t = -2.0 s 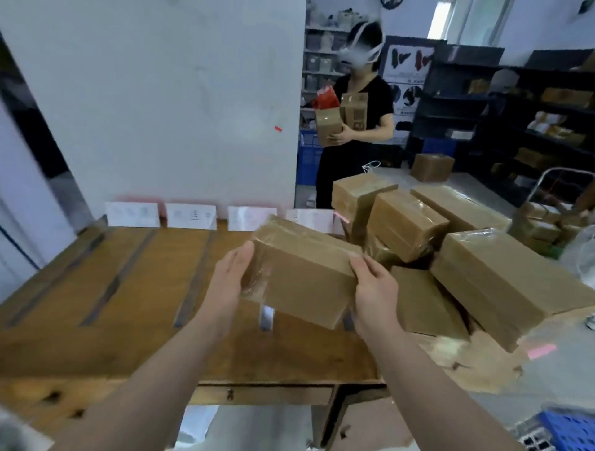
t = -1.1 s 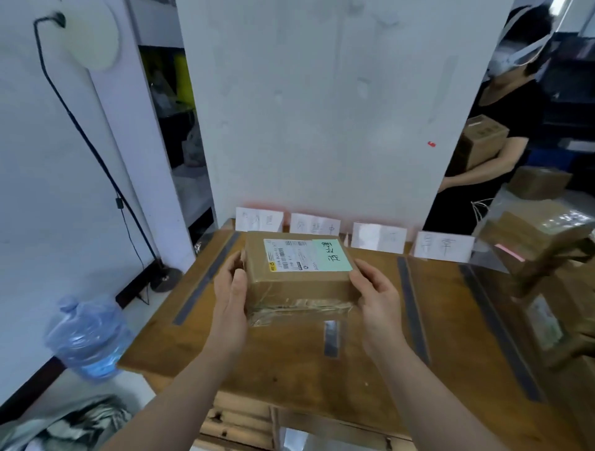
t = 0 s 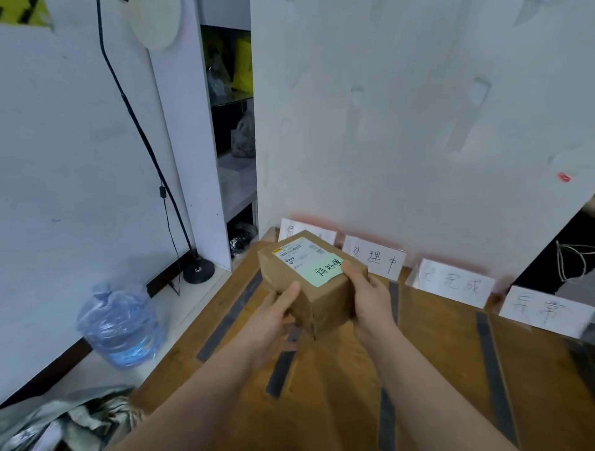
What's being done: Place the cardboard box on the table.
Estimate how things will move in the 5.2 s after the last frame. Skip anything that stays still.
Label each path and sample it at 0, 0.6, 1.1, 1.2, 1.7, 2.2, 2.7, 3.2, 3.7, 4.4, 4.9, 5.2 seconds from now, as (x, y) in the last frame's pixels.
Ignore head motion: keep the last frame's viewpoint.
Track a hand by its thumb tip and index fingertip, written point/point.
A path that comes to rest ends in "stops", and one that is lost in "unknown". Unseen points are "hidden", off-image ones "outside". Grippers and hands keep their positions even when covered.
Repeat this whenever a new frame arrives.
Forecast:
small cardboard box with green note and yellow-marked label: (310, 282) (295, 263) (299, 269) (298, 271) (300, 273) (297, 266) (291, 258) stops
left hand: (302, 283)/(294, 284) (267, 239)/(274, 248) (271, 250)/(275, 246) (271, 252)/(275, 248) (274, 258)/(278, 251) (276, 244)/(279, 238) (320, 257)/(329, 243) outside outside unknown
right hand: (342, 262)/(346, 266) (294, 251)/(299, 253) (294, 260)/(301, 258) (294, 262)/(300, 258) (295, 266)/(302, 260) (296, 254)/(306, 250) (354, 286)/(371, 275) outside unknown

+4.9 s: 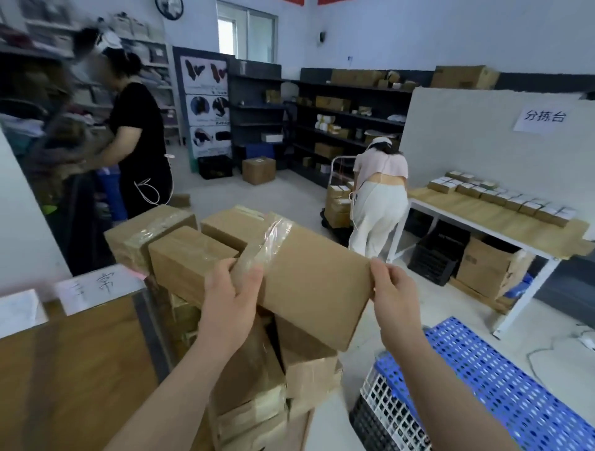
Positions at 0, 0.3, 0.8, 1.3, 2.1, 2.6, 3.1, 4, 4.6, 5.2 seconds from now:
large cardboard box with pink note: (305, 282) (308, 287) (305, 300) (289, 316) (231, 289) outside hidden hidden outside outside
left hand: (258, 262)/(242, 256) (248, 267)/(253, 279) (262, 325)/(250, 299) (242, 310)/(232, 310) (232, 301)/(172, 287) outside unknown
right hand: (374, 257)/(364, 269) (367, 252)/(364, 258) (359, 273)/(352, 270) (356, 297)/(345, 285) (297, 256)/(286, 262) outside unknown

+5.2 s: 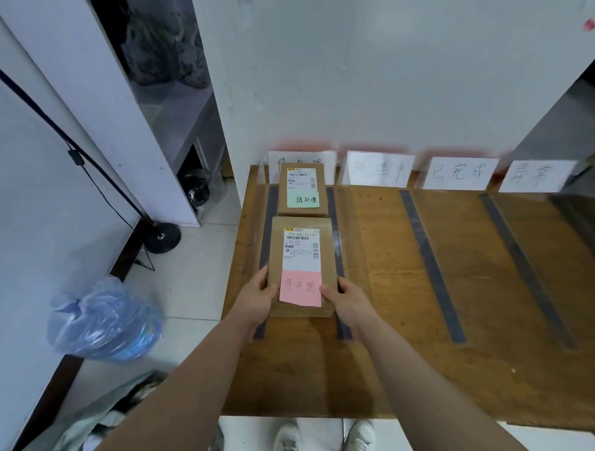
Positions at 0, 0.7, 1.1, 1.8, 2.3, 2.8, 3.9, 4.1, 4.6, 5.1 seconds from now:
left hand: (283, 281)/(277, 263) (351, 244)/(348, 217) (568, 299)/(555, 262) outside outside outside outside outside outside outside
right hand: (322, 287)/(326, 276) (407, 263)/(420, 233) outside outside outside outside outside outside outside outside

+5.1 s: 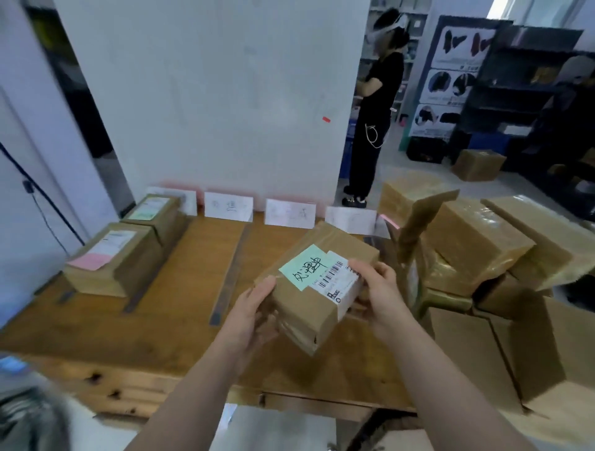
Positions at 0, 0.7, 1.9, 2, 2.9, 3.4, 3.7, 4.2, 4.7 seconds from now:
cardboard box with green note and label folded over its edge: (316, 284) (204, 229) (226, 228) (225, 228) (221, 221) stops
left hand: (279, 279)/(281, 283) (151, 218)/(162, 221) (198, 209)/(202, 212) (197, 210)/(201, 212) (201, 206)/(202, 203) (207, 199)/(212, 187) (247, 230)/(258, 215) (413, 347)/(419, 315) (541, 352)/(529, 317)
right hand: (347, 262)/(365, 261) (217, 215)/(234, 218) (233, 216)/(241, 220) (232, 216)/(241, 219) (220, 207)/(233, 204) (229, 206)/(244, 196) (276, 245)/(299, 233) (486, 418)/(517, 401) outside

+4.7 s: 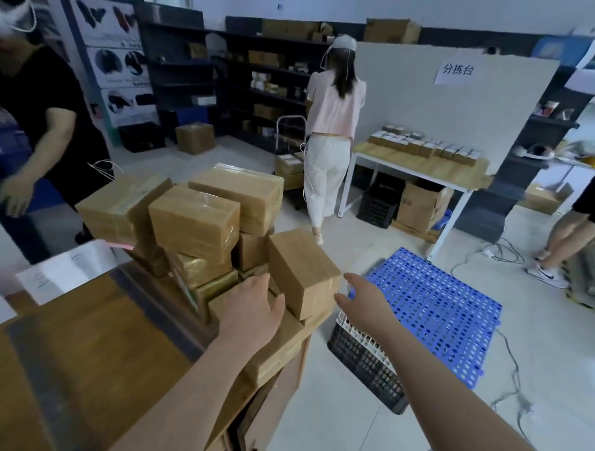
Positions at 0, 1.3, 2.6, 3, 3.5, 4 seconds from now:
narrow cardboard box with green note and handwritten number: (304, 272) (302, 289) (261, 308) (101, 395) outside outside
left hand: (284, 290)/(267, 266) (280, 290)/(304, 288) (266, 317)/(243, 318) (63, 436)/(58, 421) outside outside
right hand: (338, 293)/(343, 275) (339, 265)/(331, 264) (286, 278)/(264, 289) (111, 385)/(117, 354) outside outside

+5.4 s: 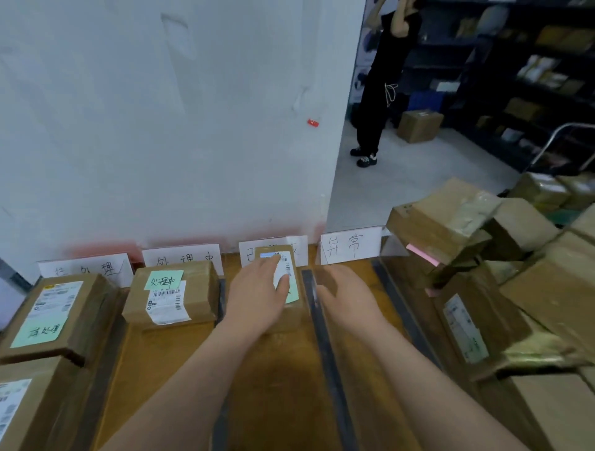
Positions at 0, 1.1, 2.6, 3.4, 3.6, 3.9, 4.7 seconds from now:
small taped cardboard box with green note and blue-marked label: (556, 288) (569, 290) outside outside outside outside (529, 434)
left hand: (286, 272)/(277, 251) outside/(553, 238) outside outside outside outside outside
right hand: (317, 282)/(319, 265) outside outside outside outside outside outside

